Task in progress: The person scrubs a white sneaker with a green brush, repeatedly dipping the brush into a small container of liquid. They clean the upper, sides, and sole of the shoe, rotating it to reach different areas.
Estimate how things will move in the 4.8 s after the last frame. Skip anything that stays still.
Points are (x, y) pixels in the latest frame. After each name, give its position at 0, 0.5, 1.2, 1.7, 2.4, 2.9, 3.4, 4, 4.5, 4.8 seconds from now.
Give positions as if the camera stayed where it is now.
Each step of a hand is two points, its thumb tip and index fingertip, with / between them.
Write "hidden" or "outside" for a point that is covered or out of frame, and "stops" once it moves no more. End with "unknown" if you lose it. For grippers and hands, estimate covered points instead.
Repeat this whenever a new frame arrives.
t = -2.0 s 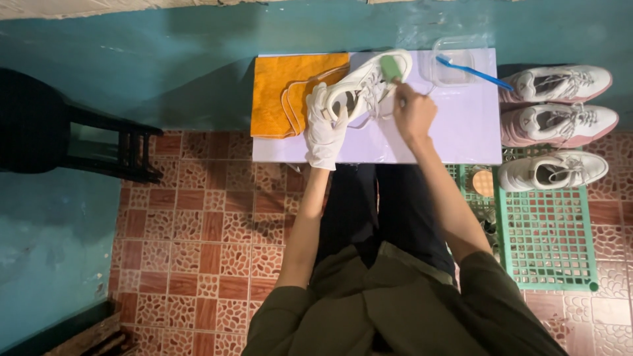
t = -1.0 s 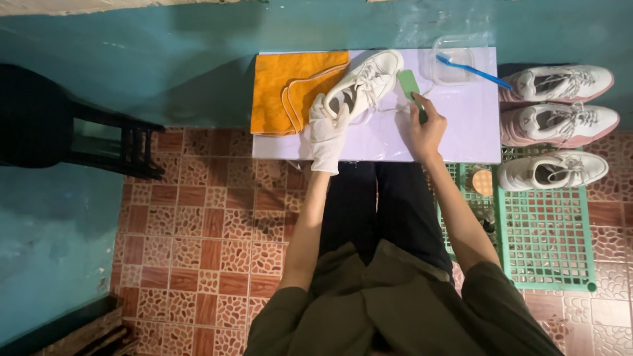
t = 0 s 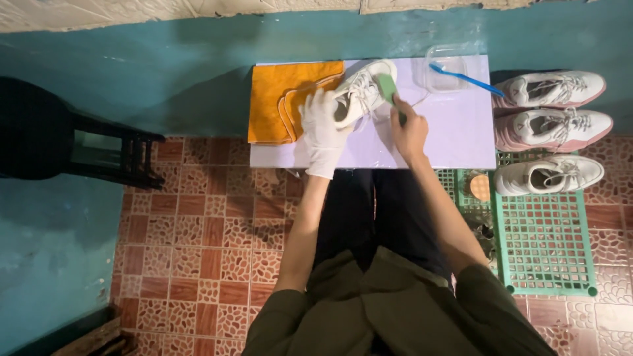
white sneaker: (359, 94) (362, 92) (355, 99) (361, 94) (365, 106) (364, 109) (364, 109) (364, 109) (368, 104) (366, 103)
green brush: (389, 92) (425, 102) (419, 105) (418, 105) (411, 108) stops
left hand: (352, 123)/(333, 89) (383, 95)/(374, 96) (279, 70)/(273, 69) (366, 123)/(358, 91) (364, 103)/(348, 96) (350, 83)/(339, 92) (295, 96)/(278, 104) (349, 81)/(339, 81) (371, 114)/(364, 106) (359, 106)/(348, 99)
right hand: (392, 111)/(393, 99) (427, 120)/(429, 109) (422, 120)/(422, 109) (420, 121)/(421, 110) (411, 125)/(419, 111) stops

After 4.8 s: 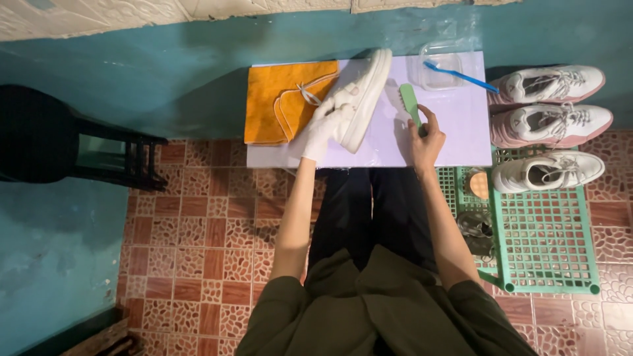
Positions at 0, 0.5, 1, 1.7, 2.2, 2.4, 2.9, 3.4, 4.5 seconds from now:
green brush: (409, 102) (399, 81) (457, 53) (417, 68) (369, 105) (376, 77) (368, 83) (357, 118) (353, 145)
left hand: (356, 103)/(345, 96) (342, 106)/(332, 105) (337, 108)/(337, 115) (344, 109)/(338, 107) (343, 109)/(338, 107) (344, 107)/(338, 106) stops
right hand: (411, 121)/(418, 107) (403, 104)/(409, 85) (472, 64)/(466, 59) (431, 78)/(427, 69) (388, 113)/(384, 107) (394, 91)/(391, 86) (388, 92)/(382, 88) (373, 128)/(367, 126) (377, 154)/(362, 147)

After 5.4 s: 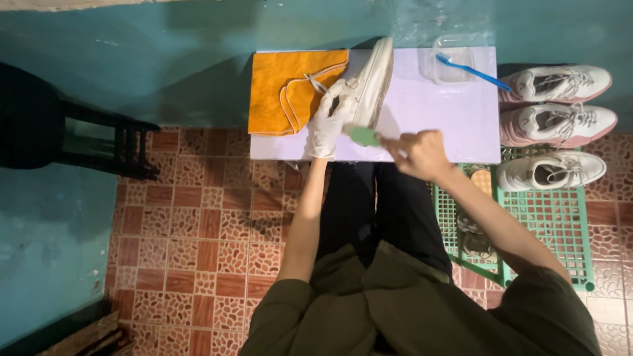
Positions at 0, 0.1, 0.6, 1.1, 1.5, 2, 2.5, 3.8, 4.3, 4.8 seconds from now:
green brush: (366, 136) (374, 117) (378, 115) (371, 126) (371, 127) (368, 122) (364, 122) (360, 146) (362, 146) (373, 126)
right hand: (387, 145)/(382, 146) (397, 128)/(387, 126) (394, 127)/(390, 127) (387, 136)/(388, 138) (392, 143)/(380, 134) (392, 138)/(380, 131) (381, 140)/(368, 129) (380, 157)/(371, 152) (379, 158)/(371, 154) (394, 139)/(393, 139)

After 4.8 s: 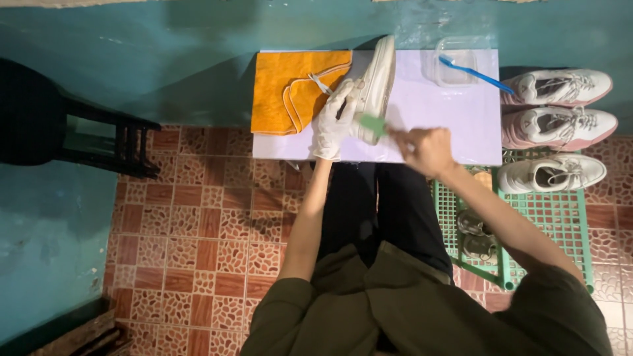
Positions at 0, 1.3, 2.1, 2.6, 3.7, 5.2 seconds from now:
green brush: (375, 125) (368, 128) (369, 111) (363, 112) (361, 113) (391, 55)
left hand: (353, 98)/(351, 85) (351, 98)/(351, 84) (346, 96)/(353, 83) (337, 92)/(358, 80) (334, 94)/(354, 81) (353, 96)/(349, 79)
right hand: (395, 138)/(394, 138) (387, 146)/(376, 137) (387, 129)/(373, 117) (380, 128)/(367, 117) (373, 133)/(375, 132) (403, 56)/(406, 73)

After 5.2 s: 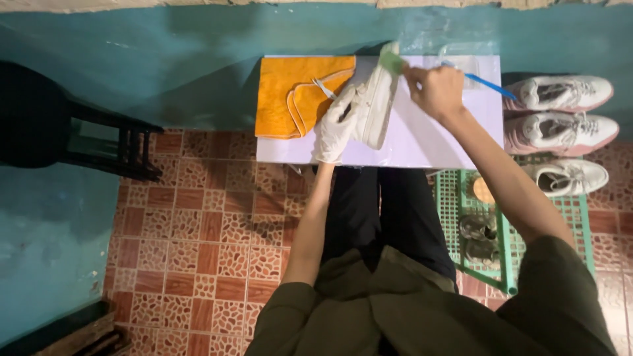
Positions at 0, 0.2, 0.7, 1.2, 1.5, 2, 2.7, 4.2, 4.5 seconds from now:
green brush: (394, 64) (395, 45) (389, 72) (383, 110) (390, 66) (385, 72) (385, 55) (381, 94) (387, 76)
right hand: (406, 65)/(409, 82) (410, 54)/(403, 50) (408, 85)/(404, 82) (398, 124)/(395, 122) (405, 81)/(401, 81) (400, 86)/(398, 84) (407, 56)/(393, 64) (398, 107)/(393, 104) (401, 91)/(398, 88)

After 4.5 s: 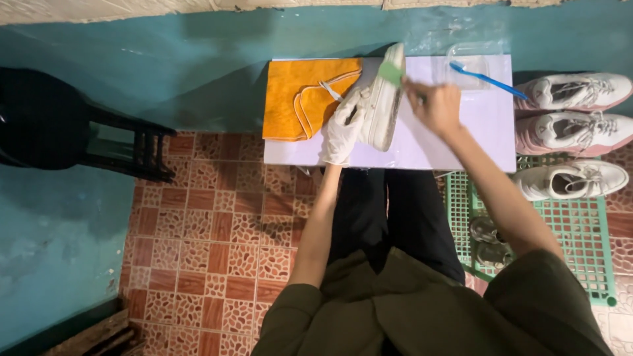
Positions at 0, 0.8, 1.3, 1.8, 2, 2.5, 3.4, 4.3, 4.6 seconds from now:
green brush: (393, 75) (393, 105) (390, 93) (402, 43) (390, 79) (374, 104) (366, 104) (373, 120) (370, 136)
left hand: (365, 104)/(358, 90) (368, 102)/(358, 92) (360, 107)/(359, 94) (358, 107)/(357, 93) (365, 103)/(358, 89) (353, 100)/(357, 90) (350, 114)/(353, 97) (355, 112)/(359, 93) (355, 109)/(361, 93)
right hand: (407, 90)/(404, 88) (411, 115)/(408, 114) (406, 101)/(403, 102) (418, 51)/(411, 47) (406, 94)/(406, 95) (385, 120)/(388, 122) (379, 114)/(383, 114) (389, 128)/(391, 129) (389, 142)/(390, 143)

